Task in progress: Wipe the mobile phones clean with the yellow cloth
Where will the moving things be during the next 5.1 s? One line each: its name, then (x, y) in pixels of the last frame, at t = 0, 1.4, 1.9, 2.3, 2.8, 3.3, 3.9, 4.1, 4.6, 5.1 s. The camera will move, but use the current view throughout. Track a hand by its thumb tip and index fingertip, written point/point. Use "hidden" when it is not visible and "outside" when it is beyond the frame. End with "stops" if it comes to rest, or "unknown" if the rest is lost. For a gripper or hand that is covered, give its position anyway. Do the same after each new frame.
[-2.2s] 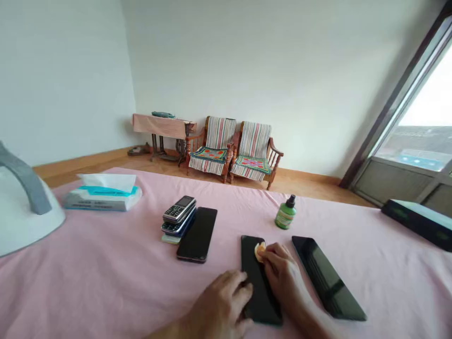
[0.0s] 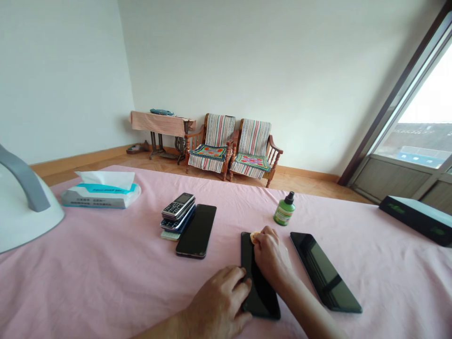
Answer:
yellow cloth: (254, 238) (242, 243) (243, 279) (244, 284) (254, 291) (253, 301) (268, 304) (254, 309) (271, 312) (266, 279)
left hand: (251, 320)/(256, 288) (251, 324)/(253, 300) (250, 318)/(249, 282) (251, 328)/(247, 260) (253, 328)/(250, 260) (256, 324)/(252, 264) (257, 329)/(252, 263) (257, 325)/(253, 263) (260, 330)/(254, 263) (259, 326)/(260, 276)
right hand: (260, 242)/(251, 246) (252, 250)/(238, 255) (258, 289)/(242, 295) (259, 288)/(245, 301) (273, 295)/(255, 307) (270, 305)/(253, 320) (281, 305)/(265, 323) (273, 310)/(256, 329) (289, 313)/(268, 330) (276, 281)/(265, 285)

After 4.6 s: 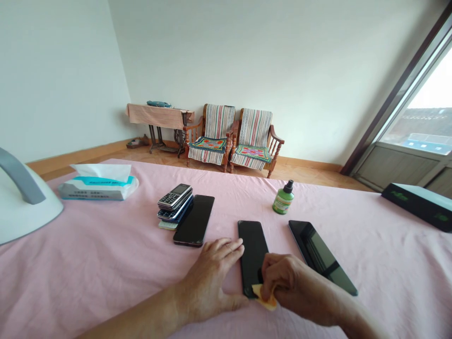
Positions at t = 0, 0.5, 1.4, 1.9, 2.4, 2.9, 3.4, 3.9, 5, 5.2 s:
yellow cloth: (265, 297) (262, 266) (258, 231) (258, 228) (251, 230) (243, 235) (243, 230) (240, 220) (253, 222) (253, 232)
left hand: (254, 313)/(249, 251) (252, 309)/(255, 263) (248, 306)/(252, 263) (248, 309)/(251, 263) (245, 314)/(250, 265) (246, 311)/(251, 265) (245, 311)/(250, 267) (246, 305)/(249, 270) (247, 308)/(245, 251) (245, 308)/(246, 252)
right hand: (283, 297)/(261, 313) (271, 267)/(260, 271) (262, 234)/(258, 236) (265, 230)/(257, 229) (258, 237)/(250, 243) (251, 244)/(242, 251) (251, 237)/(242, 241) (246, 221)/(237, 226) (258, 223)/(250, 225) (260, 239)/(251, 242)

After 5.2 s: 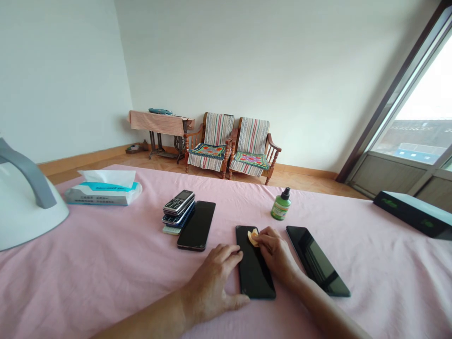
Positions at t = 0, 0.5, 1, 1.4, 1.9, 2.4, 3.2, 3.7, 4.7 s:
yellow cloth: (254, 237) (262, 278) (252, 225) (257, 238) (256, 238) (244, 227) (247, 227) (237, 233) (243, 271)
left hand: (247, 309)/(248, 256) (245, 306)/(247, 256) (245, 304)/(245, 253) (243, 304)/(245, 254) (243, 309)/(245, 255) (245, 308)/(246, 255) (245, 309)/(247, 255) (244, 304)/(246, 268) (239, 290)/(238, 239)
right hand: (261, 244)/(252, 246) (272, 284)/(258, 291) (255, 226)/(248, 228) (261, 239)/(255, 244) (261, 243)/(254, 249) (249, 231)/(241, 237) (251, 232)/(244, 237) (247, 238)/(238, 244) (257, 280)/(238, 284)

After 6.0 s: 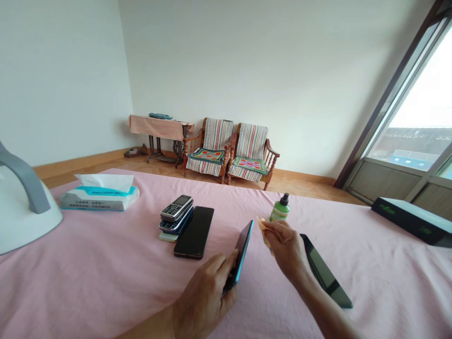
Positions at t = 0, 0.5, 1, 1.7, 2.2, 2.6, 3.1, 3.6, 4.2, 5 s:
yellow cloth: (262, 227) (249, 227) (246, 230) (244, 232) (252, 226) (251, 222) (245, 230) (257, 225) (258, 228) (250, 223)
right hand: (263, 231)/(256, 227) (251, 236)/(241, 228) (250, 239)/(238, 230) (250, 241)/(238, 231) (256, 235)/(248, 224) (255, 226)/(247, 221) (250, 239)/(239, 227) (257, 221)/(253, 219) (257, 220)/(255, 223) (254, 232)/(244, 228)

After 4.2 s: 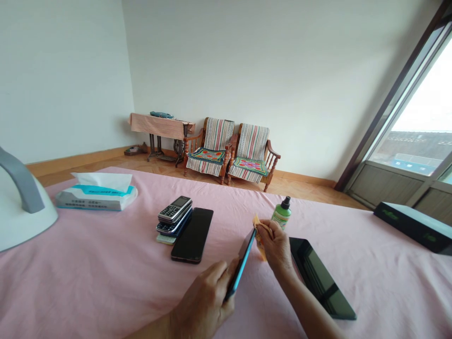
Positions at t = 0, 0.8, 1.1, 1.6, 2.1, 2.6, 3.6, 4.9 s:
yellow cloth: (258, 233) (251, 227) (238, 244) (263, 252) (252, 225) (249, 230) (259, 247) (265, 253)
left hand: (226, 291)/(248, 267) (227, 287)/(248, 265) (227, 285)/(244, 265) (225, 282)/(240, 273) (227, 283)/(245, 264) (227, 282)/(239, 283) (227, 279)/(237, 280) (217, 284)/(238, 259)
right hand: (258, 224)/(255, 226) (255, 237)/(244, 232) (245, 254)/(232, 247) (264, 235)/(258, 239) (258, 234)/(248, 223) (253, 240)/(241, 230) (261, 234)/(252, 243) (269, 239)/(261, 238)

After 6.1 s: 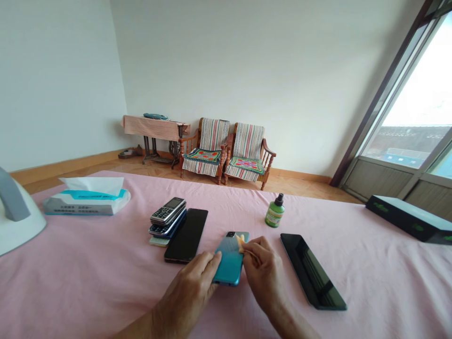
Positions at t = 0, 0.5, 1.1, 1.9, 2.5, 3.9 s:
yellow cloth: (241, 243) (251, 236) (230, 249) (241, 265) (237, 273) (241, 281)
smartphone with shiny blue back: (231, 258) (232, 258) (226, 251) (230, 256) (235, 258) (229, 278)
left hand: (203, 280)/(228, 254) (205, 282)/(228, 255) (216, 269)/(227, 259) (221, 262)/(231, 255) (230, 281)/(234, 281) (224, 262)/(224, 263)
right hand: (247, 252)/(237, 252) (250, 235)/(245, 239) (237, 273)/(222, 256) (251, 290)/(234, 274) (241, 292)/(224, 283) (242, 262)/(244, 268)

